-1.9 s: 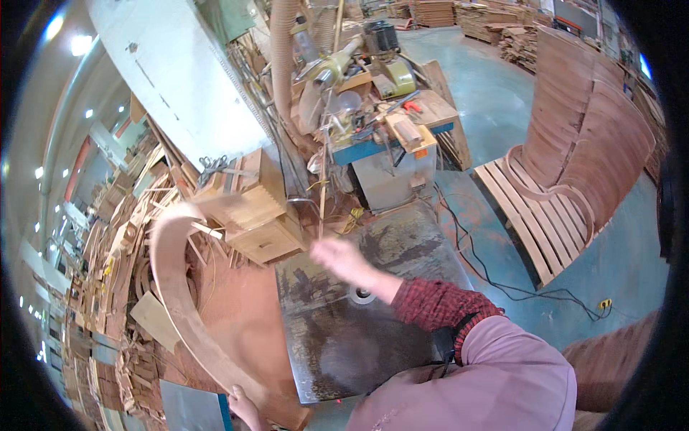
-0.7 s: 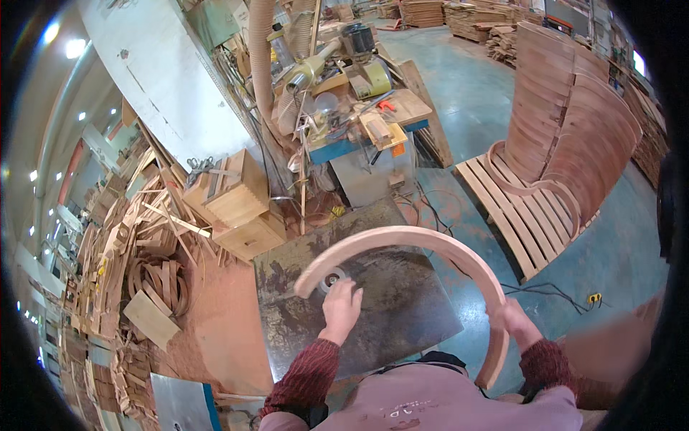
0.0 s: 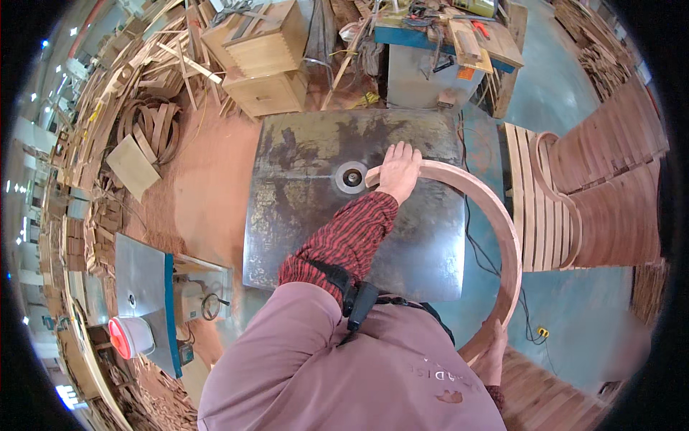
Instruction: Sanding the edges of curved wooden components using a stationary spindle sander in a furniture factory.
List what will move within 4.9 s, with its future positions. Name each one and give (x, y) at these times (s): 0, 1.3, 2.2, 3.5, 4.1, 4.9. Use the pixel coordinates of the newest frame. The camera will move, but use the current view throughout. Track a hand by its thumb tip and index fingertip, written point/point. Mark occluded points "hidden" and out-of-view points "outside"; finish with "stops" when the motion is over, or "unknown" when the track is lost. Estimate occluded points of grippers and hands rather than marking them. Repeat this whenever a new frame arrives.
curved wooden arc piece: (497, 213) (479, 210) (450, 205) (401, 193) (394, 186) (383, 182)
left hand: (417, 173)/(415, 154) (371, 173)/(368, 159) (324, 193)/(318, 182) (268, 223)/(255, 221) (267, 220)/(250, 217) (280, 208)/(268, 207)
right hand: (498, 321)/(496, 314) (494, 301)/(487, 294) (481, 284)/(477, 275) (449, 245)/(447, 241) (449, 244)/(457, 233) (461, 264)/(465, 249)

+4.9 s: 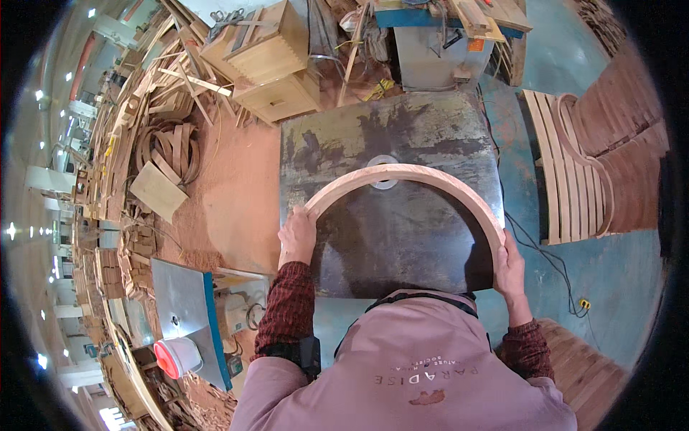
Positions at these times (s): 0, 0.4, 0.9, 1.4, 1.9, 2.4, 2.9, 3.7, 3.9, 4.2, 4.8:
curved wooden arc piece: (415, 172) (411, 171) (402, 171) (382, 172) (354, 176) (297, 187) (260, 179) (266, 217) (309, 225) (397, 258) (564, 320)
left hand: (314, 213)/(300, 213) (313, 215)/(301, 220) (306, 223)/(294, 229) (296, 234)/(283, 244) (281, 248)/(272, 258) (261, 263)/(254, 273) (240, 258)/(237, 269) (218, 292)/(215, 291) (227, 272)/(224, 266) (271, 234)/(260, 219) (560, 303)/(568, 291)
right hand: (504, 247)/(506, 231) (505, 241)/(505, 224) (499, 231)/(499, 215) (483, 218)/(483, 201) (462, 206)/(459, 187) (412, 184)/(409, 167) (353, 153)/(349, 142) (296, 179)/(312, 189) (318, 200)/(345, 209) (469, 250)/(473, 260) (582, 321)/(563, 317)

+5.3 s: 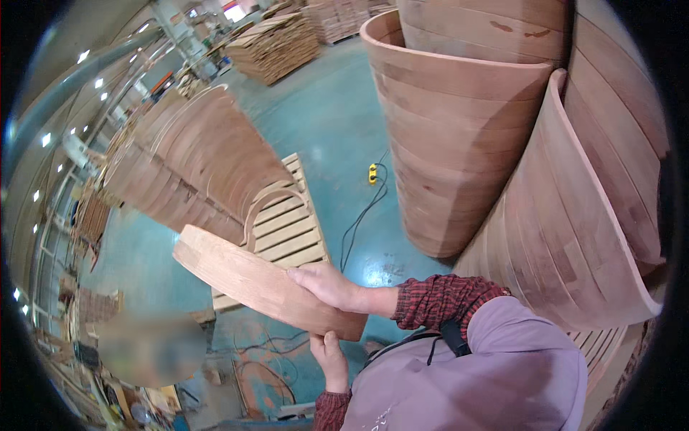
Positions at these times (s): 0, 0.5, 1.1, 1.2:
curved wooden arc piece: (269, 289) (273, 158) (321, 64) (322, 55)
left hand: (332, 333)/(316, 319) (307, 247)/(295, 231) (311, 82)/(297, 50) (311, 70)/(294, 38)
right hand: (290, 272)/(292, 289) (247, 167)/(252, 145) (369, 32)/(406, 37) (381, 22)/(416, 32)

